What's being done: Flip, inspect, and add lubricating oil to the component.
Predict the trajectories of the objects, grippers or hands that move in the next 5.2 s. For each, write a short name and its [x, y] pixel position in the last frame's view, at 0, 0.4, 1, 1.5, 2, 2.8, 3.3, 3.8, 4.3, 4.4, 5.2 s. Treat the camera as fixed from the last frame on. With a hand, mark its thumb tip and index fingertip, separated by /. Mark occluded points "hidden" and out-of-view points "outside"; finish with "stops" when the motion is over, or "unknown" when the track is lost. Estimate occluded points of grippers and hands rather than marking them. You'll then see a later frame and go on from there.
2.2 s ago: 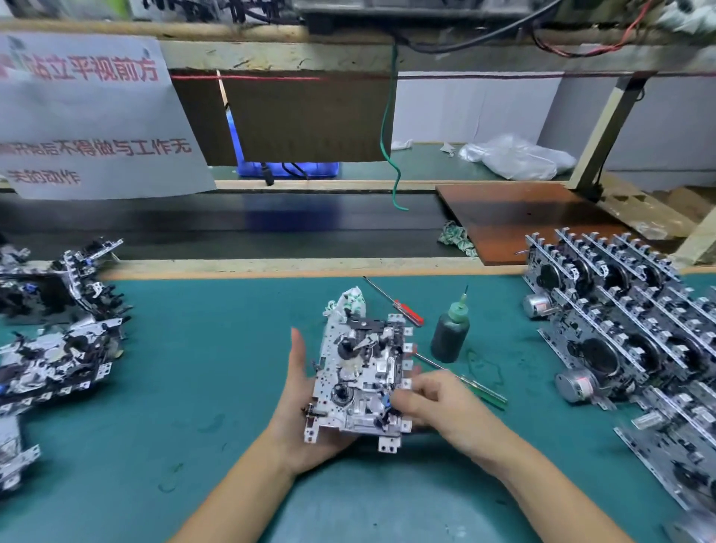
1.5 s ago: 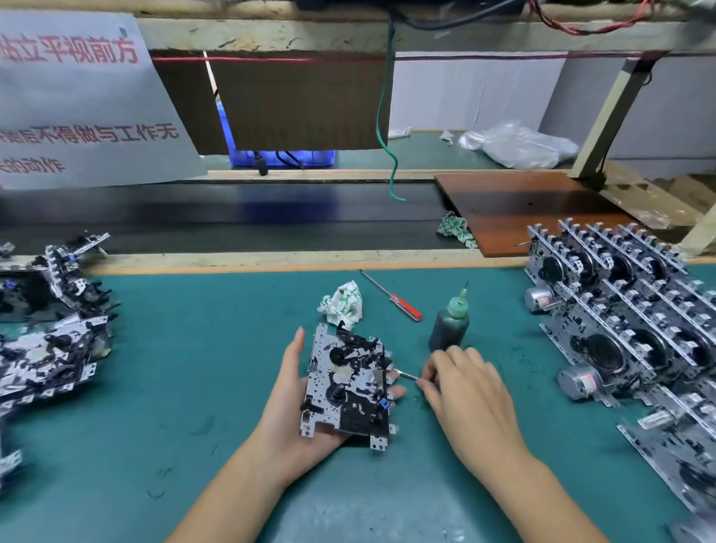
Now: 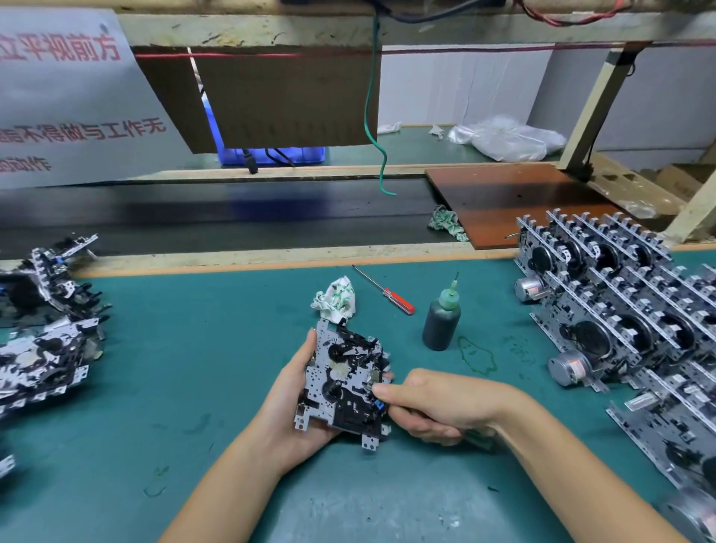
metal cassette mechanism: [343, 384] [344, 365] [339, 370] [358, 422] [381, 409] [385, 409] [388, 410] [387, 413] [389, 418] stops
green-handled screwdriver: [464, 433] [449, 411] [414, 350] [447, 377] stops
left hand: [319, 330]/[374, 355] [278, 314]/[363, 343] [305, 326]/[364, 335] [338, 335]/[391, 393] [383, 488]/[331, 439] [383, 499]/[318, 468] [383, 492]/[315, 460] [392, 502]/[316, 472] [368, 474]/[313, 479] [360, 465]/[308, 473] [392, 504]/[315, 482]
right hand: [369, 383]/[431, 421] [395, 357]/[406, 400] [413, 339]/[405, 372] [403, 436]/[406, 389] [407, 450]/[450, 430] [413, 444]/[454, 433] [415, 453]/[456, 444] [409, 461]/[456, 439] [420, 458]/[458, 440] [416, 474]/[460, 448] [409, 462]/[459, 447]

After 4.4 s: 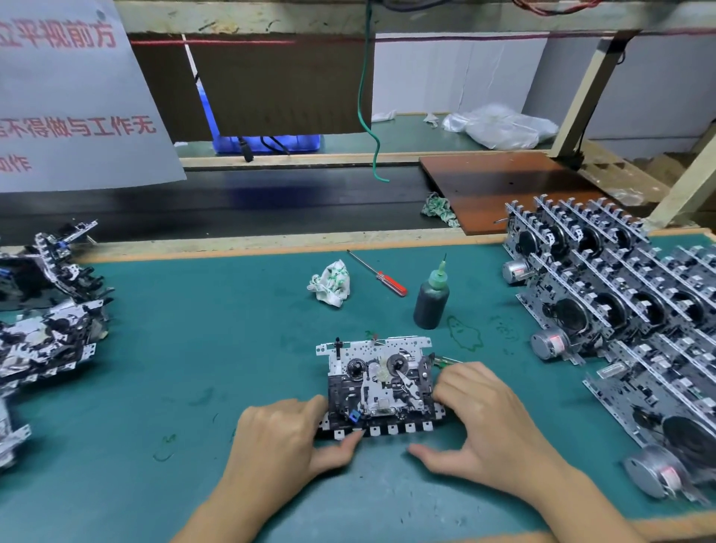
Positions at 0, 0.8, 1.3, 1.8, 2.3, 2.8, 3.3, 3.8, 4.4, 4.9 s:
metal cassette mechanism: [379, 386] [382, 390] [375, 386] [372, 379] [385, 314] [390, 311] [389, 305] [381, 304] stops
oil bottle with green nozzle: [431, 299] [431, 299] [431, 299] [431, 299] [431, 299] [472, 284] [487, 274] [480, 288] [464, 293] [482, 283]
left hand: [354, 430]/[306, 438] [383, 462]/[313, 445] [375, 435]/[309, 441] [372, 430]/[303, 433] [395, 354]/[344, 352] [398, 352]/[355, 335] [393, 343]/[344, 358] [386, 335]/[343, 356] [384, 334]/[341, 356] [385, 334]/[342, 349]
right hand: [405, 438]/[447, 415] [399, 427]/[446, 414] [404, 422]/[440, 408] [406, 413]/[431, 398] [439, 291]/[480, 260] [470, 270]/[471, 264] [468, 273]/[476, 267] [478, 264]/[475, 286] [458, 276]/[461, 289] [469, 265]/[483, 273]

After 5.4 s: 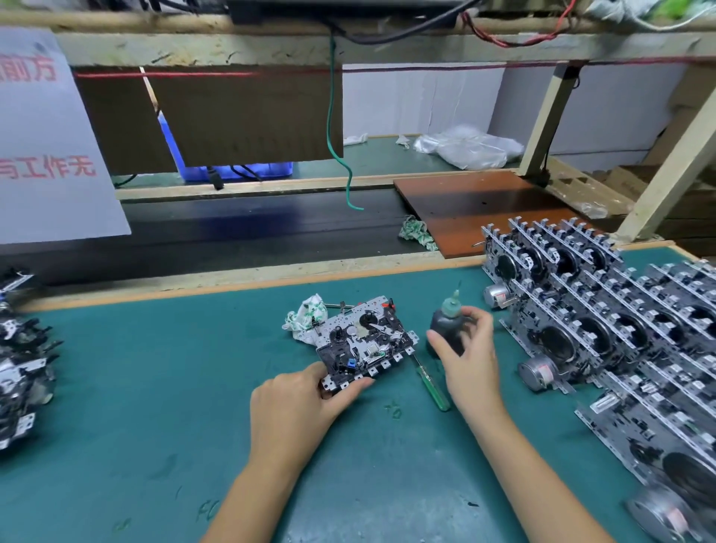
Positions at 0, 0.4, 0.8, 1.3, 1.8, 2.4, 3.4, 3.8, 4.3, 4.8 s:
metal cassette mechanism: [361, 343] [266, 401] [379, 403] [398, 424] [322, 397] [365, 389] [350, 377] [348, 381] [352, 378] [346, 372]
left hand: [380, 381]/[321, 405] [264, 447]/[186, 437] [403, 469]/[377, 417] [395, 497]/[375, 358] [340, 447]/[292, 330] [405, 454]/[356, 332] [334, 426]/[318, 336] [341, 430]/[313, 336] [354, 435]/[310, 338] [309, 384]/[272, 334]
right hand: [424, 329]/[451, 313] [440, 326]/[442, 323] [423, 325]/[400, 329] [406, 335]/[400, 355] [413, 333]/[404, 354] [381, 341]/[375, 361] [374, 381]/[370, 371] [374, 383]/[379, 347] [398, 345]/[392, 339] [406, 347]/[381, 337]

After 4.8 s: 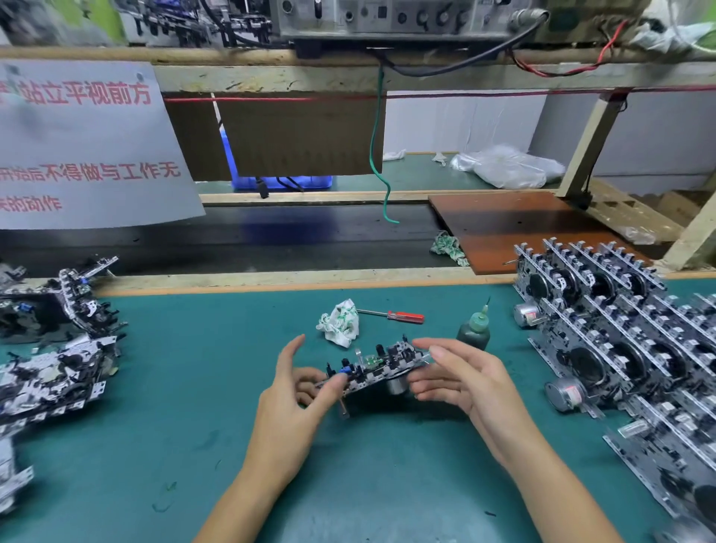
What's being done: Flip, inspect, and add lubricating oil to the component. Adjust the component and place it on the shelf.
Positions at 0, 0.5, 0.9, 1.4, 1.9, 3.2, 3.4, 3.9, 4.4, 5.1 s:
metal cassette mechanism: [375, 372] [362, 402] [366, 410] [366, 407] [367, 406] [367, 403] [366, 402] [368, 404] [367, 404] [361, 404]
left hand: [340, 378]/[308, 331] [301, 363]/[309, 395] [355, 386]/[368, 368] [360, 384]/[369, 372] [367, 390]/[371, 378] [367, 388]/[371, 376] [365, 387]/[372, 375] [364, 387]/[372, 380] [362, 387]/[370, 386] [354, 376]/[353, 376]
right hand: [433, 352]/[409, 343] [415, 357]/[412, 339] [376, 416]/[373, 375] [380, 408]/[379, 368] [377, 412]/[382, 380] [389, 413]/[387, 369] [386, 411]/[386, 379] [387, 411]/[384, 377] [409, 426]/[413, 407] [371, 374]/[394, 363]

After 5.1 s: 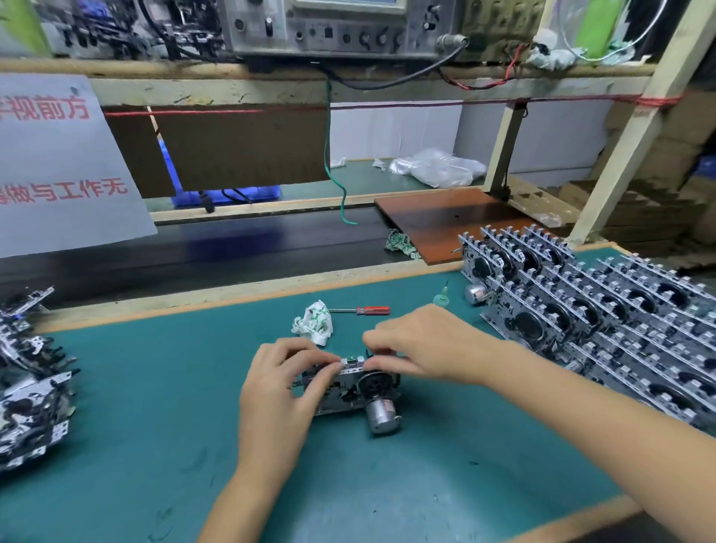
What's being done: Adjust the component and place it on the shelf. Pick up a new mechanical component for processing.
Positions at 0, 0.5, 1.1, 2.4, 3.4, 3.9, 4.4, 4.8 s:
metal cassette mechanism: [352, 389] [520, 332] [625, 202] hidden hidden hidden hidden hidden
metal cassette mechanism: [31, 418] hidden hidden hidden outside [221, 389] [385, 419] [389, 409]
left hand: [343, 364]/[341, 365] [484, 297]/[484, 295] [615, 163]/[611, 159] [446, 260]/[433, 261] outside [204, 372]/[180, 358] [341, 385]/[341, 406] [397, 456]/[376, 368]
right hand: [358, 360]/[375, 348] [524, 297]/[568, 301] [638, 170]/[665, 182] [449, 280]/[438, 269] [29, 437]/[31, 430] [239, 449]/[268, 417] [388, 350]/[439, 386] [407, 351]/[415, 382]

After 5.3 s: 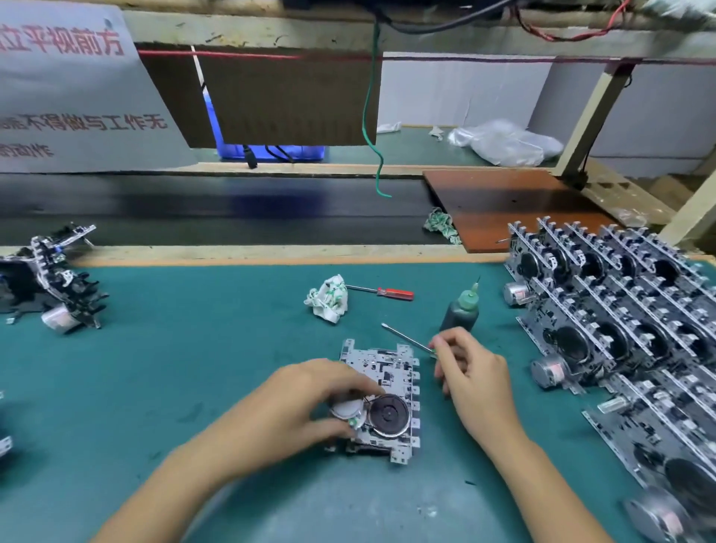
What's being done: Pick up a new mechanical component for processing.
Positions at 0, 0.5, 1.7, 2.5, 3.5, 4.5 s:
metal cassette mechanism: [377, 400] [382, 387] [383, 389] [386, 397] [390, 389] [390, 389]
oil bottle with green nozzle: [461, 316] [461, 316] [461, 316] [461, 316] [425, 316] [410, 324]
crumpled green-stained tissue: [328, 299] [328, 299] [328, 299] [328, 299] [329, 298] [360, 317]
left hand: [363, 426]/[385, 395] [366, 452]/[362, 321] [371, 449]/[364, 325] [378, 452]/[373, 320] [332, 306]/[315, 295] [347, 328]/[348, 311]
right hand: [433, 340]/[432, 357] [432, 344]/[432, 360] [398, 372]/[395, 334] [393, 459]/[382, 328] [410, 321]/[422, 301] [406, 324]/[402, 316]

